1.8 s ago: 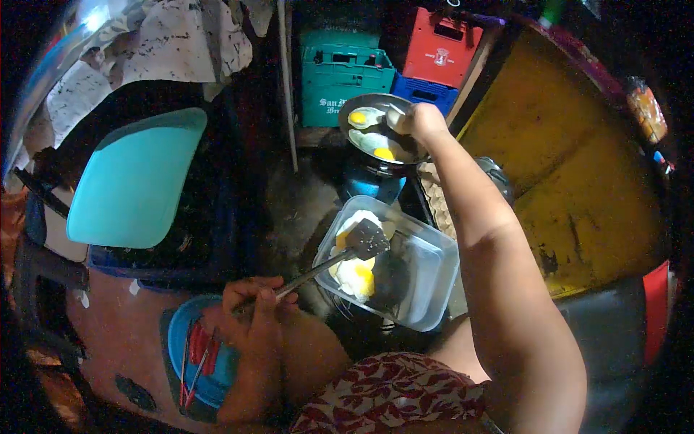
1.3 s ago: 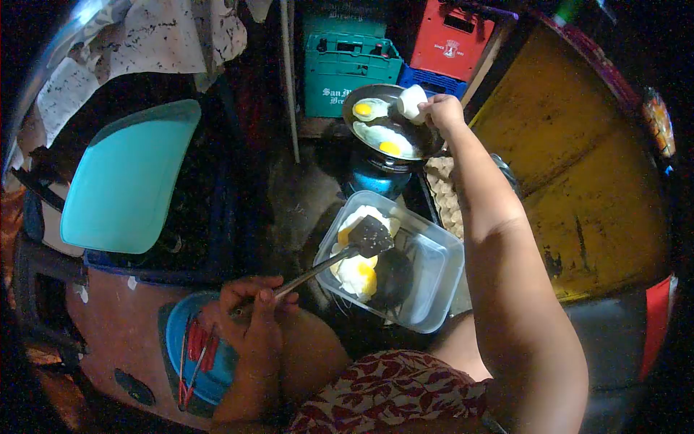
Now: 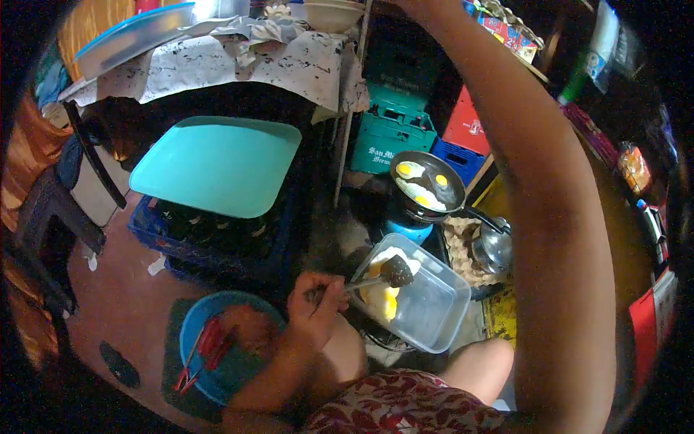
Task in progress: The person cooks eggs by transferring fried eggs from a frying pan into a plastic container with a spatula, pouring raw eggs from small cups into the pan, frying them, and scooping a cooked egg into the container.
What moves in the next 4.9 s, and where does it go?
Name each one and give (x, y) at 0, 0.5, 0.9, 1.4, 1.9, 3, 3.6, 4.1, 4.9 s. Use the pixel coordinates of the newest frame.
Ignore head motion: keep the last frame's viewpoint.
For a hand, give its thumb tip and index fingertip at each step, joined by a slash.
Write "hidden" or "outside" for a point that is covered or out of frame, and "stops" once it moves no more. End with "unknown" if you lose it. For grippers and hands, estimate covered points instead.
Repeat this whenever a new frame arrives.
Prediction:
metal spatula: (365, 283) (359, 284) (376, 288) (427, 316) (433, 327) (432, 322) stops
left hand: (337, 284)/(333, 285) (326, 283)/(319, 286) (322, 281)/(316, 283) (427, 319)/(423, 319) (422, 378)/(430, 359) (418, 312)/(416, 293) (410, 333)/(409, 315) (408, 333)/(408, 315) (409, 353)/(405, 334)
right hand: outside (381, 19)/(386, 13) (504, 232)/(506, 218) (510, 283)/(512, 280) (504, 288)/(504, 286) (523, 287)/(524, 283) (528, 285)/(526, 283) (524, 283)/(521, 281) (521, 282)/(519, 281)

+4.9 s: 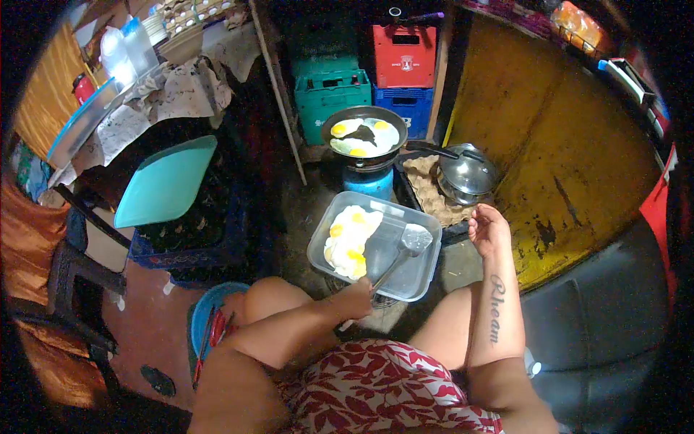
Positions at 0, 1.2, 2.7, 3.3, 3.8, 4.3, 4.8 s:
metal spatula: (389, 270) (342, 137) (368, 131) (343, 125) (348, 130) (353, 133) (341, 124)
left hand: (372, 308)/(366, 288) (318, 150)/(315, 150) (351, 133)/(353, 131) (311, 130)/(312, 127) (319, 133)/(319, 130) (326, 135)/(326, 134) (312, 134)/(313, 130)

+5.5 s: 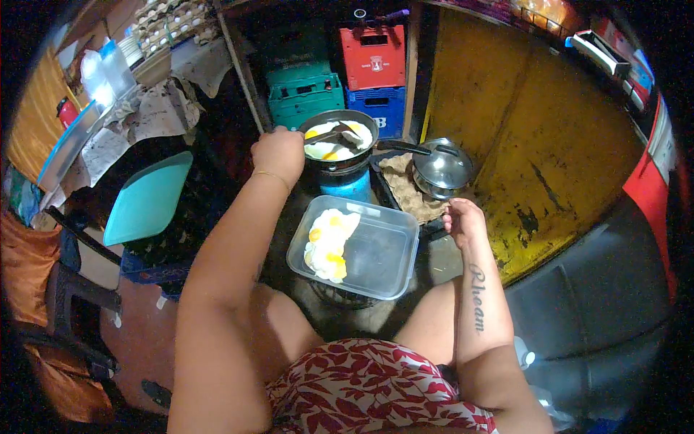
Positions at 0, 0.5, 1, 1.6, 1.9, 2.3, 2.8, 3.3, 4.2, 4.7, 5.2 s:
metal spatula: (319, 138) (311, 145) (313, 139) (314, 145) (314, 143) (326, 151) (315, 145) (286, 161) (314, 141) (320, 141) (314, 147)
left hand: (290, 146)/(292, 145) (285, 154)/(286, 154) (288, 153)/(292, 152) (292, 161)/(297, 157) (291, 165)/(295, 156) (296, 176)/(298, 166) (297, 190)/(293, 176) (292, 203)/(287, 187) (313, 172)/(311, 169) (320, 172)/(320, 168) (301, 191)/(301, 172)

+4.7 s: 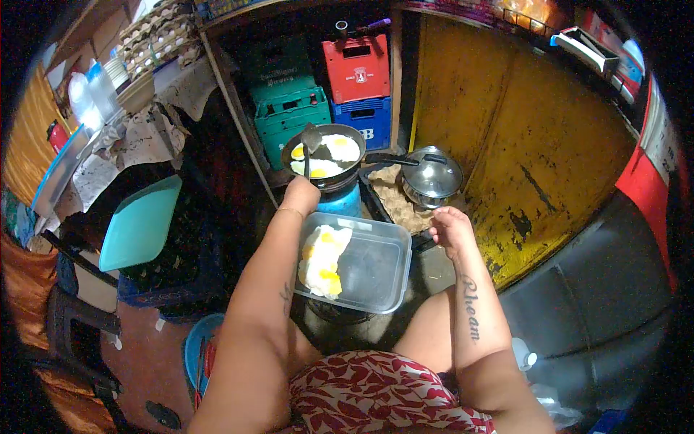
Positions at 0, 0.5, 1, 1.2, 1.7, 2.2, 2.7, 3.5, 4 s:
metal spatula: (307, 159) (300, 166) (289, 184) (289, 189) (326, 222) (330, 271) (348, 285) (345, 284) (345, 272)
left hand: (309, 191)/(308, 187) (290, 212)/(289, 193) (279, 236)/(277, 214) (279, 237)/(277, 215) (293, 260)/(300, 246) (302, 288)/(304, 287) (332, 321)/(330, 305) (326, 307)/(322, 294) (329, 301)/(326, 293)
right hand: (436, 211)/(436, 213) (437, 211)/(438, 213) (428, 216)/(430, 218) (422, 219)/(422, 220) (419, 224)/(418, 223) (420, 224)/(419, 226) (407, 229)/(407, 231) (408, 232)/(409, 233) (396, 238)/(397, 238)

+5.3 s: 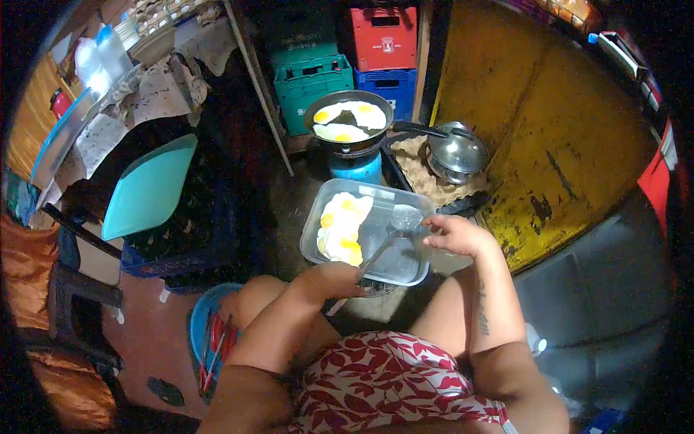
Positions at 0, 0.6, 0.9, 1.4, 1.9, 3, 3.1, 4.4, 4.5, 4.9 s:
left hand: (361, 294)/(349, 287) (359, 286)/(353, 273) (362, 287)/(361, 273) stops

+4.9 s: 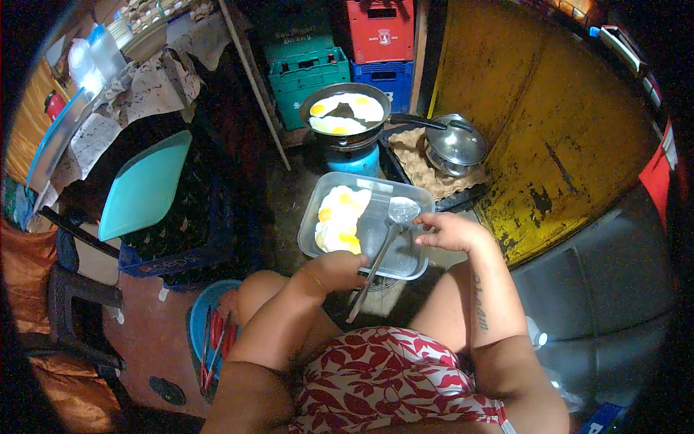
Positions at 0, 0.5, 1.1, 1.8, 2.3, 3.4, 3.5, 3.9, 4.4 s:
metal spatula: (382, 253) (382, 253) (382, 253) (382, 253) (385, 251) (287, 111) (291, 107) (320, 100) (300, 100)
left hand: (363, 284)/(363, 269) (363, 284)/(363, 268) (364, 284)/(364, 269) (363, 285)/(364, 270) (369, 290)/(367, 277) (262, 124)/(260, 123) (271, 113)/(267, 116) (305, 96)/(298, 97) (268, 101)/(267, 102)
right hand: (419, 244)/(417, 223) (419, 244)/(417, 223) (418, 244)/(416, 223) (418, 244)/(416, 223) (422, 231)/(420, 214) (433, 216)/(432, 202) (432, 218)/(430, 204) stops

